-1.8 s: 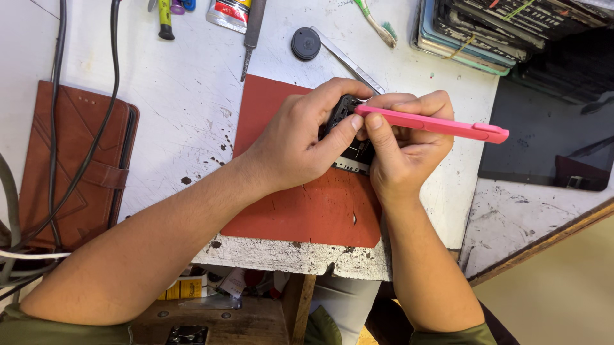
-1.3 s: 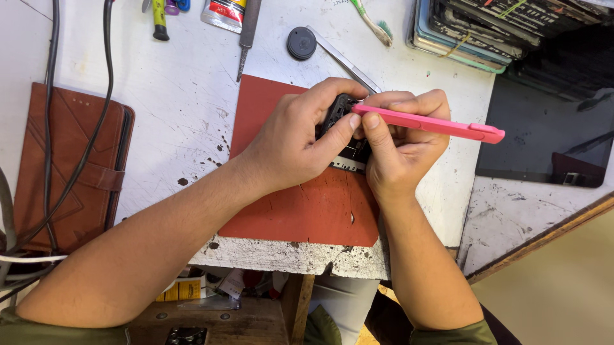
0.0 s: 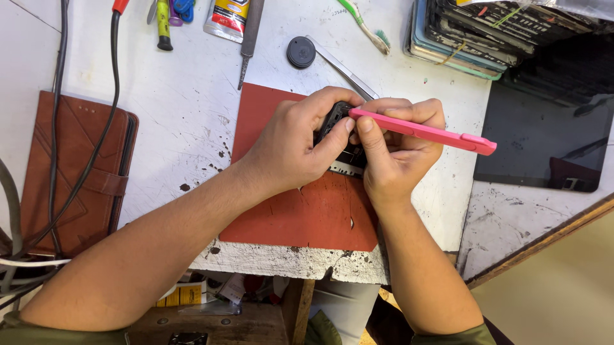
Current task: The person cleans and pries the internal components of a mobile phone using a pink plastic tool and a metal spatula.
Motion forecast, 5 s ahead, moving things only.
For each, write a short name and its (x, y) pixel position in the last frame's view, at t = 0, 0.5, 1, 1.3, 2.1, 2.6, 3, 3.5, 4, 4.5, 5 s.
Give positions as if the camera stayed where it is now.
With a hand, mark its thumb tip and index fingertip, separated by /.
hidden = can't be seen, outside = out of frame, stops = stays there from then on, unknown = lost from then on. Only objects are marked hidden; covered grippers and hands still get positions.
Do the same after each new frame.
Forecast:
pink plastic cutter tool: (423, 131) (424, 129) (425, 131) (423, 134) (422, 135) (421, 136) (431, 138) (437, 132) (433, 130) (427, 138) (424, 141)
disassembled phone frame: (343, 144) (346, 143) (345, 143) (345, 144) (346, 142) (348, 142) (386, 125) (392, 116) (390, 119) (389, 125) (388, 128)
left hand: (348, 124)/(355, 101) (348, 125)/(358, 99) (349, 126)/(358, 100) (348, 122)/(358, 102) (350, 123)/(356, 102) (349, 123)/(355, 102) (348, 115)/(356, 81) (355, 122)/(369, 93) stops

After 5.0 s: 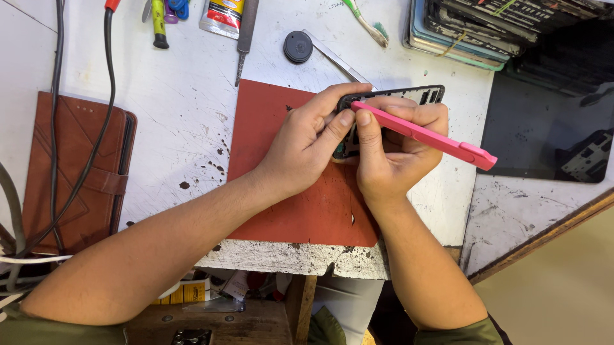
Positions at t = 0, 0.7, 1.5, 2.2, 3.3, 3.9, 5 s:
pink plastic cutter tool: (424, 135) (526, 160) outside (422, 287) (437, 286) (387, 280) (398, 257)
disassembled phone frame: (387, 123) (374, 148) (351, 194) (351, 214) (351, 214) (351, 214) (356, 203)
left hand: (352, 114)/(368, 89) (353, 118)/(368, 107) (313, 198)/(291, 187) (303, 88)/(304, 91) (305, 113)/(309, 119) (338, 190)/(333, 183) (297, 176)/(302, 173)
right hand: (363, 110)/(396, 116) (473, 127)/(501, 136) outside (383, 268)/(401, 270) (401, 261)/(415, 265) (351, 267)/(362, 266) (365, 240)/(373, 241)

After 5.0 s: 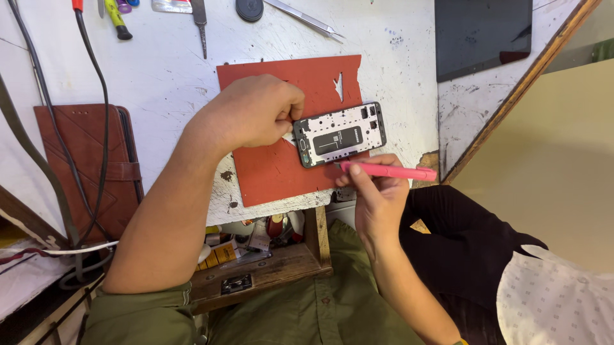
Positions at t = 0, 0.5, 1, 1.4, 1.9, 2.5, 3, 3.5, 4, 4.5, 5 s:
pink plastic cutter tool: (388, 171) (347, 118) (342, 121) (341, 120) (344, 122) (342, 121) (341, 122) (345, 121) stops
disassembled phone frame: (340, 135) (332, 131) (327, 129) stops
right hand: (356, 165)/(364, 164) (309, 126)/(322, 119) (302, 126)/(317, 118) (299, 123)/(315, 115) (305, 125)/(321, 119) (301, 123)/(317, 117) (302, 126)/(317, 118) (305, 122)/(319, 117) (304, 123)/(318, 117) (306, 122)/(319, 117) (307, 123)/(323, 118)

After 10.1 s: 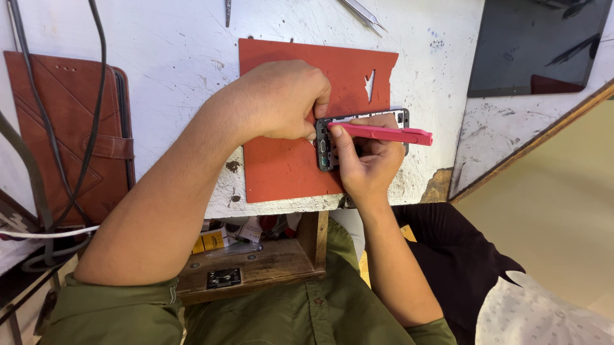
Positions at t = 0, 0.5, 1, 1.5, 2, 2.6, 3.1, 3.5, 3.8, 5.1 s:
pink plastic cutter tool: (380, 132) (379, 135) (382, 124) (383, 121) (382, 119) (382, 120) (386, 122) (386, 123) (386, 132) (390, 133)
disassembled phone frame: (362, 140) (360, 142) (370, 134) (375, 133) (375, 133) (369, 130) (364, 129) (363, 137) stops
left hand: (304, 137)/(309, 119) (306, 135)/(309, 117) (322, 128)/(315, 115) (321, 113)/(314, 106) (317, 98)/(313, 99) (321, 120)/(312, 110) (326, 111)/(313, 107) (335, 109)/(324, 104) (318, 115)/(308, 111) (284, 61)/(284, 52)
right hand: (336, 129)/(352, 129) (339, 129)/(355, 127) (344, 122)/(358, 121) (349, 124)/(363, 122) (349, 125)/(362, 119) (349, 125)/(362, 120) (353, 124)/(365, 120) (354, 120)/(367, 117) (342, 126)/(359, 122) (348, 126)/(364, 123)

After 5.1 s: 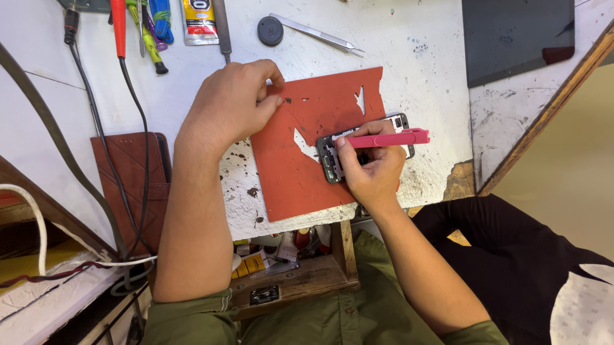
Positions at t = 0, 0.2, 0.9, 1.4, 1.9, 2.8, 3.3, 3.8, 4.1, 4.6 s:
pink plastic cutter tool: (382, 140) (383, 140) (381, 140) (388, 143) (385, 141) (371, 145) (364, 141) stops
left hand: (274, 99)/(275, 92) (277, 102)/(273, 88) (277, 98)/(277, 97) (275, 95)/(278, 95) (275, 93)/(275, 85) (291, 101)/(284, 106) (306, 153)/(304, 137) stops
right hand: (342, 141)/(355, 136) (342, 141)/(355, 136) (341, 141)/(355, 136) (345, 141)/(359, 137) (343, 140)/(357, 136) (333, 148)/(342, 141) (324, 145)/(335, 140) stops

